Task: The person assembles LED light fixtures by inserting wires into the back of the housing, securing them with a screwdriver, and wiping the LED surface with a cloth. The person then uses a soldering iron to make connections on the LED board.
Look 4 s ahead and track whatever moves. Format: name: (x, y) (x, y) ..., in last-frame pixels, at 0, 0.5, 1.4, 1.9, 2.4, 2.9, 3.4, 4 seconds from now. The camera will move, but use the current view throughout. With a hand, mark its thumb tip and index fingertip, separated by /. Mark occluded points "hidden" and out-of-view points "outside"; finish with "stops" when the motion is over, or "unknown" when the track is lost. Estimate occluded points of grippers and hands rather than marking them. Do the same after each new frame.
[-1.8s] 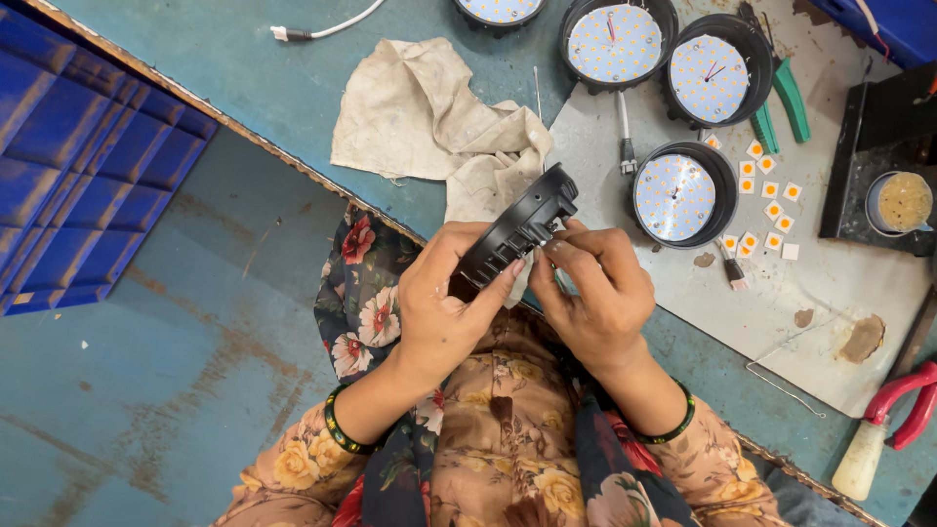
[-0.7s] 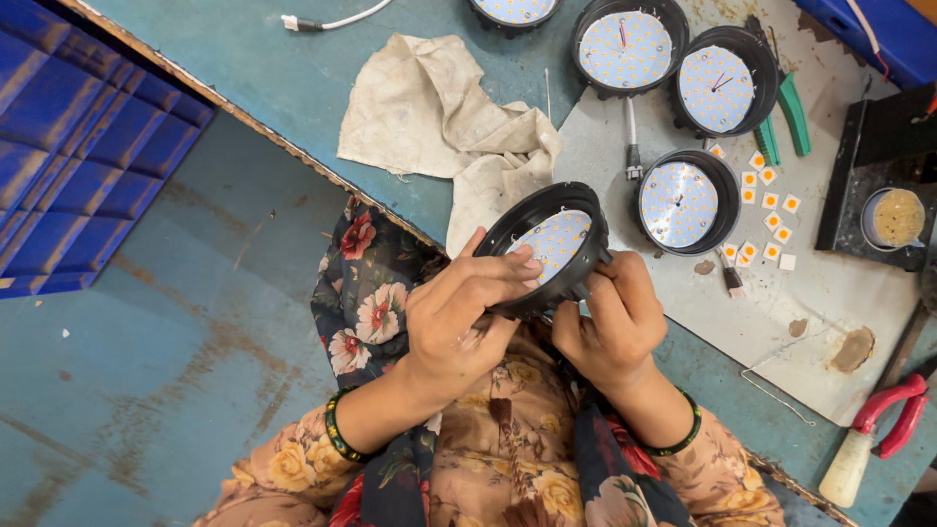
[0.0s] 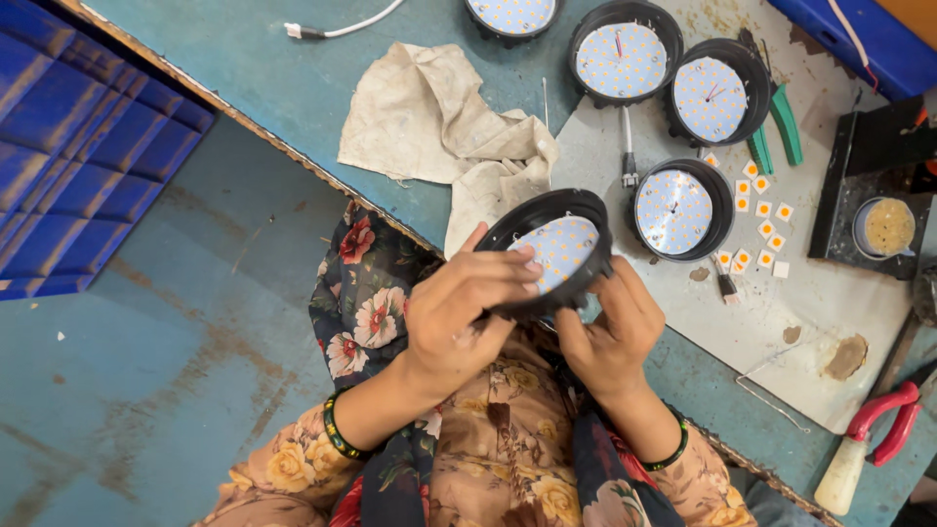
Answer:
round black LED light housing: (545, 253) (561, 277) (561, 275) (564, 282) (543, 264) (525, 242) (542, 246) (573, 286)
left hand: (515, 301)/(523, 289) (537, 324)/(540, 323) (530, 323)/(539, 322) (526, 329)/(543, 332) (519, 312)/(521, 306) (518, 276)/(505, 261) (528, 290)/(518, 270) (542, 326)/(555, 330)
right hand: (567, 296)/(584, 282) (557, 299)/(588, 280) (563, 296)/(596, 269) (555, 297)/(601, 264) (574, 294)/(586, 270) (550, 266)/(561, 265) (559, 273)/(579, 281) (574, 308)/(605, 279)

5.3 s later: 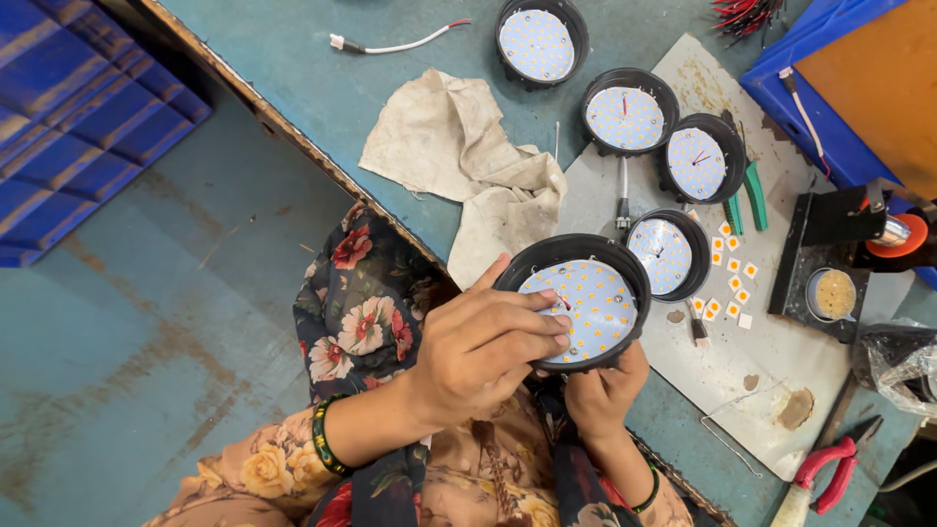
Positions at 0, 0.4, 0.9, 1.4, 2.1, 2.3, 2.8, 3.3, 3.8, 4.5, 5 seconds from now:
round black LED light housing: (572, 302) (581, 314) (569, 291) (577, 277) (576, 284) (581, 282) (587, 271) (581, 287) (580, 280) (595, 275) (589, 278)
plain off-white cloth: (461, 158) (461, 158) (461, 158) (461, 158) (489, 159) (495, 158) (502, 151) (516, 162) (520, 163) (540, 159) (528, 161)
left hand: (545, 345)/(556, 343) (540, 356)/(561, 356) (541, 321)/(551, 313) (506, 221)/(502, 202) (553, 270)/(564, 254) (557, 268)/(567, 253) (549, 253)/(556, 223) (564, 280)/(572, 258) (563, 263)/(561, 247) (582, 278)/(589, 240) (567, 270)/(566, 250)
right hand: (577, 339)/(586, 319) (611, 346)/(572, 348) (626, 294)/(569, 279) (612, 292)/(590, 263) (587, 292)/(596, 258) (587, 294)/(598, 254) (599, 288)/(594, 257) (594, 288)/(597, 257) (595, 286)/(596, 252) (602, 280)/(599, 251) (594, 285)/(605, 245)

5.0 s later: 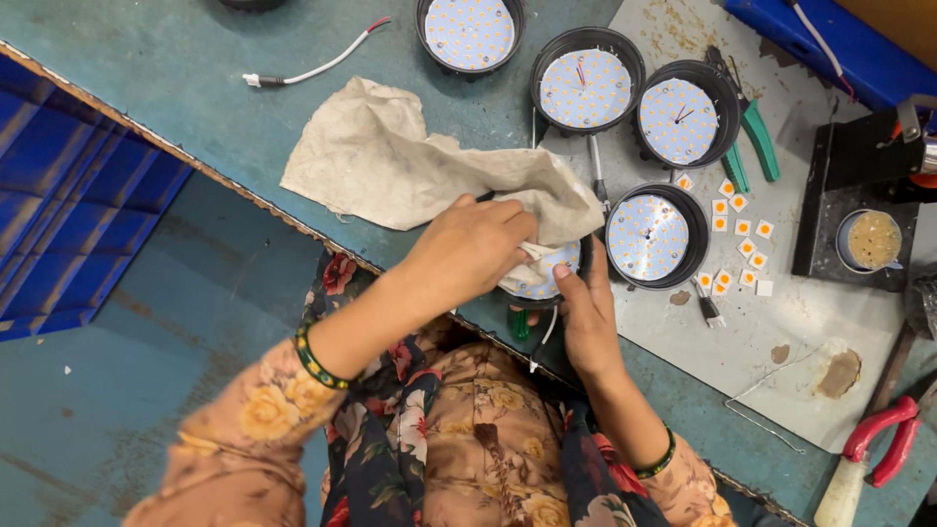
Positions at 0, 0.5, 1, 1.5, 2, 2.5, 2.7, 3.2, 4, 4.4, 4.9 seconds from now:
round black LED light housing: (546, 268) (543, 273) (547, 252) (538, 237) (516, 223) (469, 63) stops
round black LED light housing: (470, 28) (470, 28) (470, 28) (470, 28) (470, 28) (470, 28) (475, 32) (426, 1) (444, 175) (448, 188) (446, 193)
plain off-white cloth: (432, 173) (436, 175) (443, 169) (374, 126) (349, 118) stops
green-handled screwdriver: (520, 324) (520, 324) (520, 324) (520, 324) (520, 324) (520, 324) (520, 324) (536, 287) (564, 264) (537, 306) (530, 319)
left hand: (527, 262)/(520, 242) (538, 257)/(538, 247) (538, 227)/(547, 213) (311, 112)/(292, 112) (269, 87)/(251, 86) (413, 121)/(410, 39) (453, 80)/(467, 62) (406, 31)/outside (408, 169)/(422, 143) (433, 183)/(430, 160) (433, 190)/(428, 165)
right hand: (561, 269)/(571, 222) (586, 259)/(560, 228) (591, 248)/(558, 232) (584, 247)/(558, 226) (527, 255)/(526, 214) (507, 236)/(518, 186) (536, 277)/(545, 242) (546, 303)/(552, 262) (601, 317)/(604, 285) (581, 343)/(583, 323) (570, 353)/(574, 336)

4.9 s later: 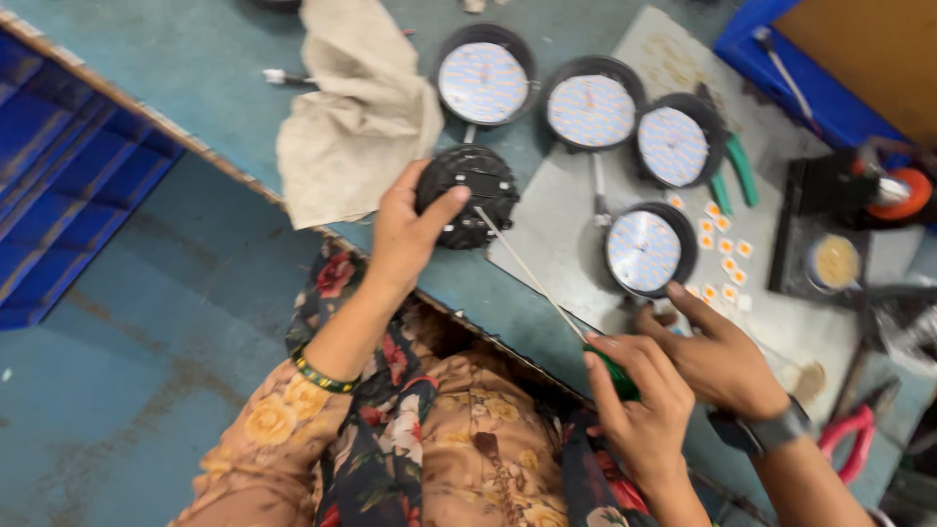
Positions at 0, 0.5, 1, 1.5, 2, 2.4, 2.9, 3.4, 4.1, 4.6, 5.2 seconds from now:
round black LED light housing: (467, 196) (476, 184) (490, 185) (522, 236) (476, 195) (506, 222) (368, 116) (581, 307) (549, 282) (547, 278) (544, 276)
plain off-white cloth: (356, 120) (356, 120) (356, 120) (356, 120) (356, 120) (356, 120) (356, 120) (356, 120) (366, 102) (446, 171) (447, 168)
green-handled screwdriver: (564, 315) (548, 305) (533, 299) (534, 288) (508, 275) (510, 282) (509, 319) (587, 227) stops
left hand: (463, 190)/(458, 167) (484, 191)/(468, 169) (511, 217)/(477, 213) (531, 255)/(513, 231) (486, 233)/(476, 225) (508, 244)/(478, 242) (412, 169)/(382, 155) (548, 333)/(562, 325) (398, 205)/(375, 164) (520, 285)/(547, 263) (514, 271)/(527, 263)
right hand: (592, 353)/(597, 337) (584, 367)/(589, 339) (570, 354)/(556, 325) (584, 329)/(565, 301) (570, 338)/(561, 299) (574, 334)/(564, 298) (581, 382)/(571, 350) (698, 322)/(627, 267) (601, 272)/(584, 243) (590, 273)/(584, 238) (593, 265)/(583, 236)

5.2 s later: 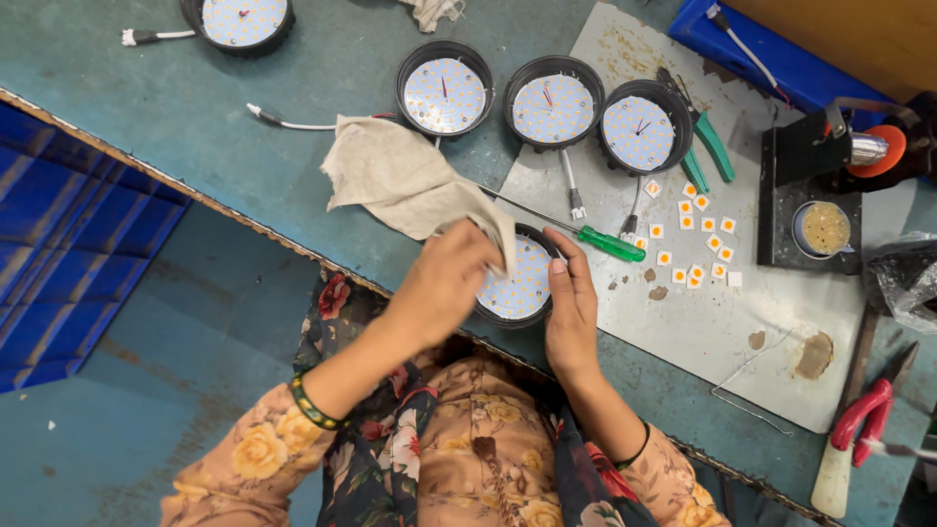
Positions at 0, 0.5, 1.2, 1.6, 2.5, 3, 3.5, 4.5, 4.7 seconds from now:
round black LED light housing: (512, 277) (513, 276) (529, 281) (543, 266) (535, 272) (520, 257) (502, 248) stops
plain off-white cloth: (410, 183) (395, 200) (435, 195) (450, 183) (414, 177) (424, 191) stops
white wire with connector: (313, 126) (313, 126) (313, 126) (313, 126) (313, 126) (313, 126) (398, 211) (548, 362) (575, 359)
left hand: (482, 275)/(493, 267) (346, 217)/(374, 189) (497, 319)/(513, 279) (528, 314)/(529, 272) (430, 241)/(442, 210) (392, 185)/(388, 151) (330, 58)/(320, 45) (461, 290)/(459, 278) (469, 288)/(495, 271)
right hand: (557, 261)/(547, 234) (561, 263)/(551, 231) (560, 262)/(548, 234) (564, 255)/(557, 228) (595, 254)/(571, 225) (577, 239)/(557, 216) (529, 272)/(556, 222) (557, 329)/(543, 330) (594, 326)/(590, 312)

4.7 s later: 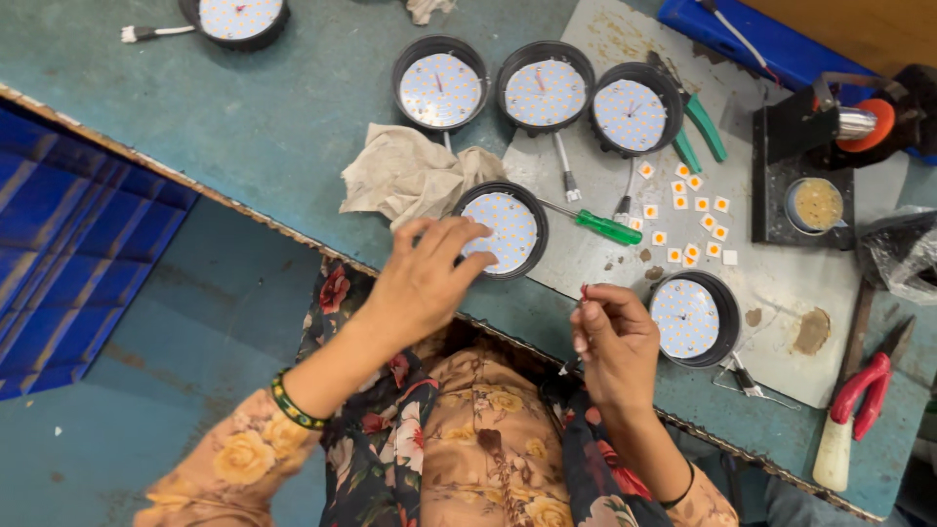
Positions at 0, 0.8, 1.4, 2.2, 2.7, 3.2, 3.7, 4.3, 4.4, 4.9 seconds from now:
round black LED light housing: (499, 230) (539, 240) (476, 257) (490, 265) (422, 228) (371, 205) (384, 204) (400, 211) (419, 222) (433, 228)
plain off-white cloth: (413, 174) (413, 174) (413, 174) (413, 174) (413, 174) (421, 178) (411, 169) (382, 158) stops
white wire with connector: (575, 344) (563, 317) (519, 298) (514, 301) (545, 318) (549, 267) (553, 219) (471, 264) (488, 318) (495, 322)
left hand: (465, 273)/(490, 255) (503, 276)/(507, 253) (475, 275)/(452, 245) (489, 291)/(471, 263) (413, 242)/(395, 217) (365, 208)/(349, 191) (384, 212)/(363, 197) (392, 226)/(373, 208) (408, 239)/(391, 218) (424, 256)/(406, 233)
right hand: (591, 308)/(587, 295) (586, 281)/(575, 273) (518, 297)/(516, 297) (516, 298)/(517, 300) (537, 284)/(535, 284) (448, 209)/(451, 204) (425, 249)/(422, 240) (473, 264)/(474, 267) (468, 270)/(467, 272) (468, 271)/(465, 276)

